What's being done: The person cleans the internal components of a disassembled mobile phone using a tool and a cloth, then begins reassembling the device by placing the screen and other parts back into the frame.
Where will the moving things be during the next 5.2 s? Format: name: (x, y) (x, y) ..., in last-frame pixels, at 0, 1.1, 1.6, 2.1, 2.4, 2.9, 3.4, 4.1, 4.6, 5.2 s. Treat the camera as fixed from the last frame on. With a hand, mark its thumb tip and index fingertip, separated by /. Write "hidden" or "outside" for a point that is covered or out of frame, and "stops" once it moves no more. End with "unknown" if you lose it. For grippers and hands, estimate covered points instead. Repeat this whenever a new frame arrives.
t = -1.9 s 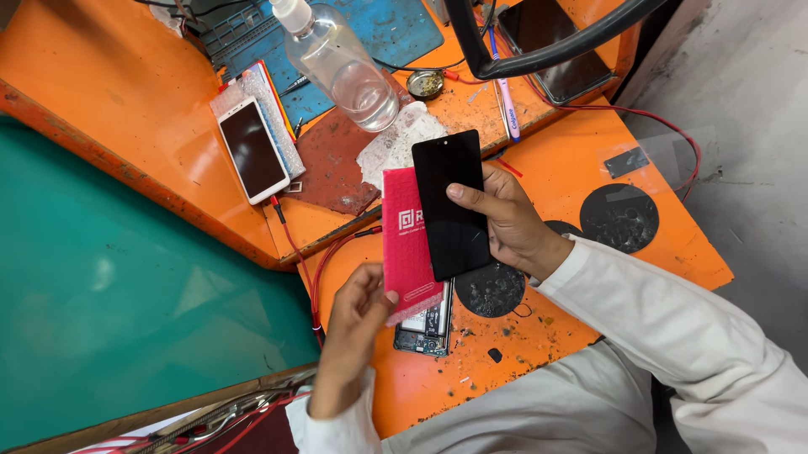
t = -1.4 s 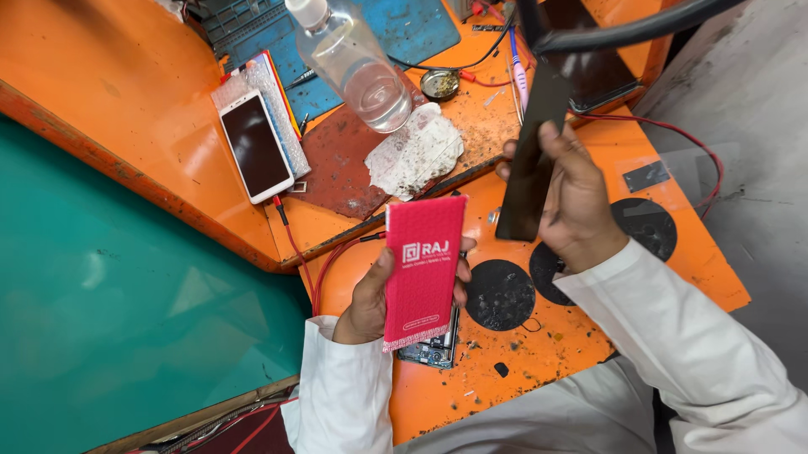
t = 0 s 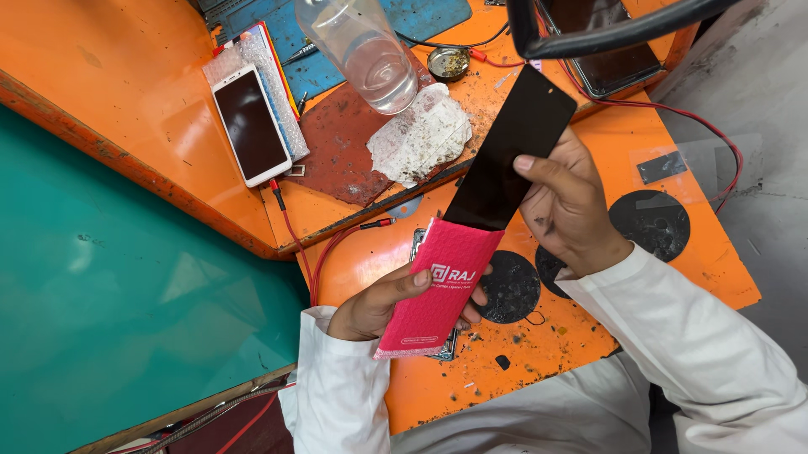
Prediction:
pink padded sleeve: (438, 290) (436, 306) (452, 332) (442, 323) (450, 326) (458, 324) (462, 328) (444, 298) (507, 196) (650, 55)
black phone screen: (510, 154) (513, 181) (587, 243) (590, 246) (606, 241) (539, 222) (500, 233) hidden hidden hidden
left hand: (427, 273)/(479, 267) (426, 280)/(484, 281) (455, 368)/(495, 309) (440, 341)/(499, 307) (445, 354)/(499, 308) (447, 332)/(511, 301) (439, 283)/(523, 300) (400, 246)/(485, 251) (433, 242)/(421, 210) (380, 238)/(363, 223)
right hand: (522, 160)/(515, 112) (522, 193)/(508, 172) (528, 309)/(508, 297) (549, 290)/(516, 286) (582, 283)/(540, 289) (513, 273)/(478, 271) (492, 215)/(484, 177) (456, 245)/(440, 221) (559, 190)/(542, 170) (649, 73)/(645, 69)

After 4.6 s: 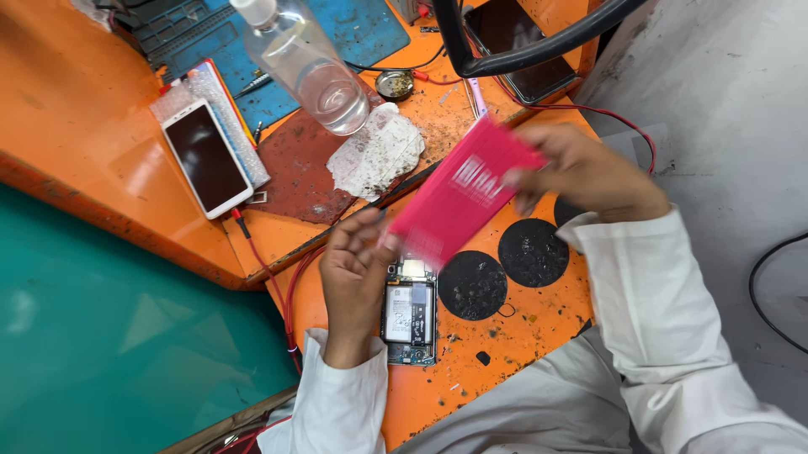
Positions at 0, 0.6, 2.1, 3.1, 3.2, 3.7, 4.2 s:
pink padded sleeve: (465, 192) (568, 65) (543, 102) stops
disassembled phone frame: (410, 310) (410, 310) (437, 261) (428, 258) (428, 258) (428, 258) (418, 264)
thin metal scraping tool: hidden hidden hidden (503, 328) (472, 283) (443, 294) (434, 314)
left hand: (402, 242)/(387, 214) (351, 243)/(333, 230) (408, 251)/(404, 233) (410, 323)/(397, 329) (403, 289)/(384, 277) (337, 316)/(311, 295) (445, 318)/(341, 302)
right hand: (508, 181)/(492, 166) (570, 75)/(567, 73) (516, 126)/(521, 134) (466, 332)/(463, 320) (450, 286)/(451, 275) (433, 294)/(442, 289) (425, 312)/(432, 303)

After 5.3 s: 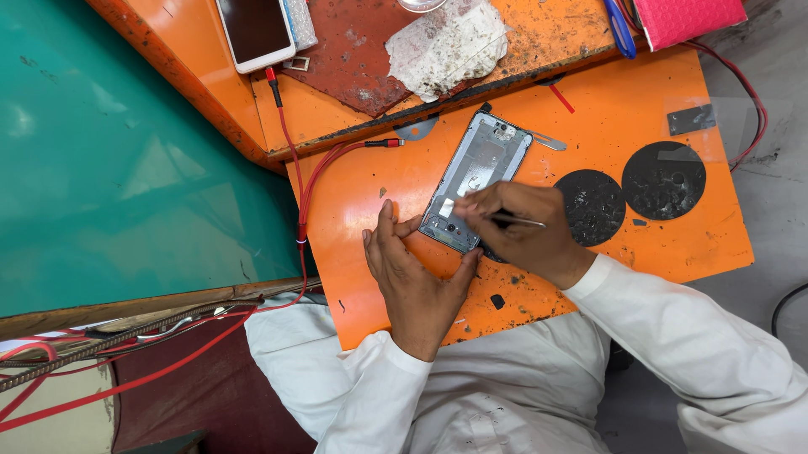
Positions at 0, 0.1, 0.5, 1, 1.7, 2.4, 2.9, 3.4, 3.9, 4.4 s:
thin metal scraping tool: (499, 216) (500, 197) (492, 218) (517, 179) (494, 208) (517, 192) (512, 199) (527, 162) (542, 149) (543, 141)
left hand: (475, 253)/(385, 202) (476, 255)/(391, 203) (477, 254)/(398, 201) (474, 259)/(400, 205) (473, 255)/(426, 202) stops
right hand: (464, 213)/(482, 214) (472, 198)/(489, 204) (464, 216)/(478, 218) (482, 182)/(495, 194) (473, 195)/(490, 200) (482, 190)/(501, 200) (484, 186)/(508, 196) (503, 148)/(525, 157) (516, 136)/(531, 146) (512, 132)/(530, 141)

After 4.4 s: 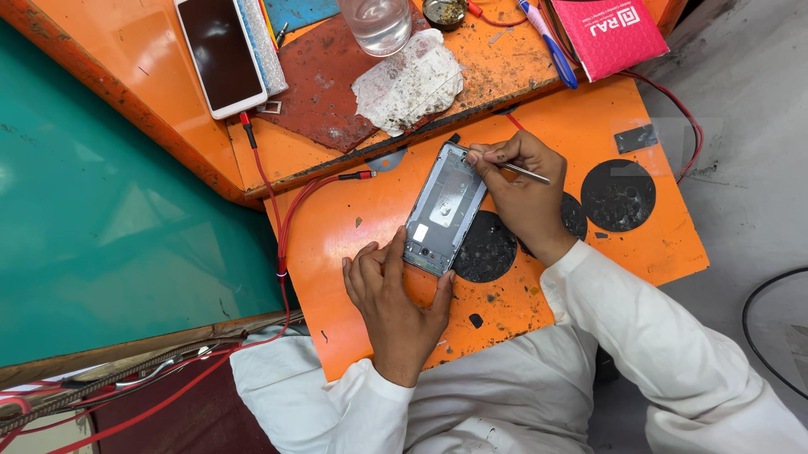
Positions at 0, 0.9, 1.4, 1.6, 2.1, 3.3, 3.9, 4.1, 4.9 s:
thin metal scraping tool: (502, 163) (503, 168) (498, 167) (499, 169) (501, 174) (494, 169) (488, 178) (486, 186) (471, 227)
right hand: (473, 156)/(490, 163) (477, 160)/(493, 169) (472, 160)/(489, 168) (470, 165)/(489, 172) (474, 159)/(493, 173) (467, 163)/(486, 171) (457, 175)/(477, 181) (450, 185)/(473, 190) (435, 229)/(461, 232)

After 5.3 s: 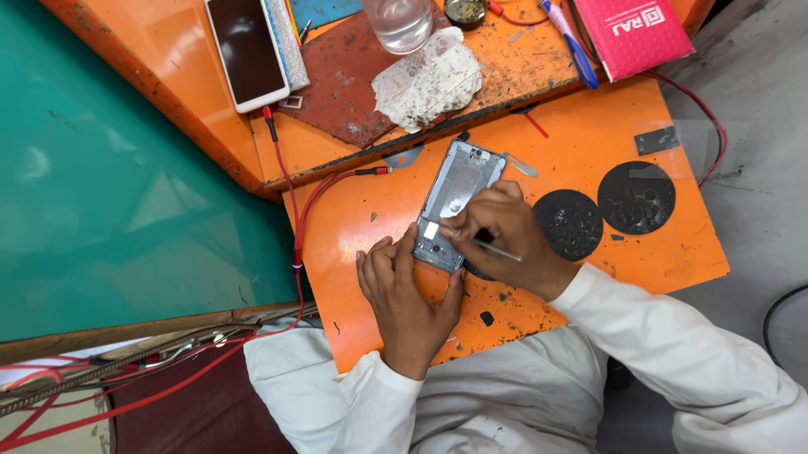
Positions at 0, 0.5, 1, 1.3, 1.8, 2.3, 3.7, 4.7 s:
disassembled phone frame: (460, 206) (459, 206) (459, 205) (461, 202) (459, 204) (459, 206) (456, 207) (421, 243)
thin metal scraping tool: (475, 241) (475, 239) (481, 230) (476, 239) (470, 257) (472, 258) (523, 204) hidden
left hand: (462, 271)/(412, 224) (462, 272)/(412, 223) (461, 271)/(411, 224) (461, 271)/(411, 224) (458, 271)/(412, 223) (459, 272)/(412, 221) (457, 274)/(407, 222) (516, 360)/(487, 299)
right hand: (450, 228)/(476, 232) (449, 227)/(474, 233) (451, 224)/(476, 231) (450, 232)/(474, 238) (447, 236)/(470, 247) (448, 234)/(472, 245) (489, 188)/(504, 179) (467, 236)/(449, 213)

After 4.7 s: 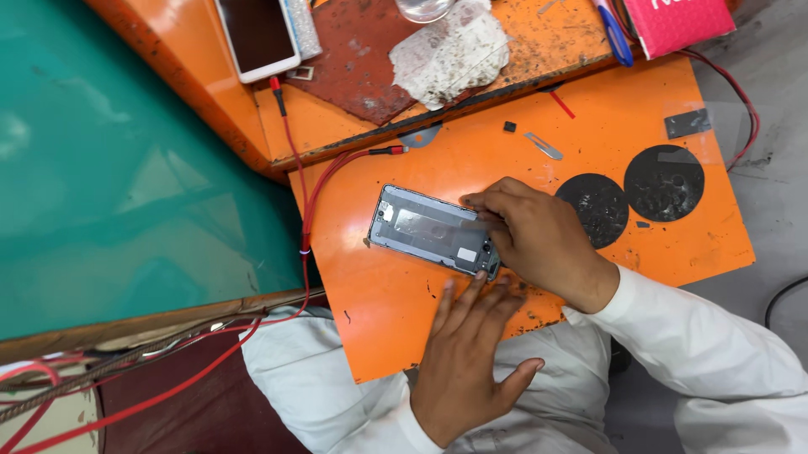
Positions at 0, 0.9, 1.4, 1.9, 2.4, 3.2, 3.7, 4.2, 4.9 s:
disassembled phone frame: (436, 231) (474, 216) (482, 213) (478, 214) (482, 214) stops
thin metal scraping tool: hidden hidden (487, 262) (478, 251) (467, 250) (468, 260) (470, 264) (492, 235) (541, 219)
left hand: (535, 357)/(507, 293) (441, 277)/(398, 192) (449, 261)/(414, 199) (446, 265)/(412, 200) (449, 266)/(413, 203) (451, 263)/(411, 209) (453, 264)/(411, 210) stops
right hand: (485, 226)/(467, 200) (534, 221)/(520, 205) (450, 252)/(451, 244) (447, 244)/(452, 243) (444, 239)/(450, 240) (440, 247)/(452, 250) (438, 248)/(452, 252) (461, 216)/(475, 225) (517, 186)/(523, 194)

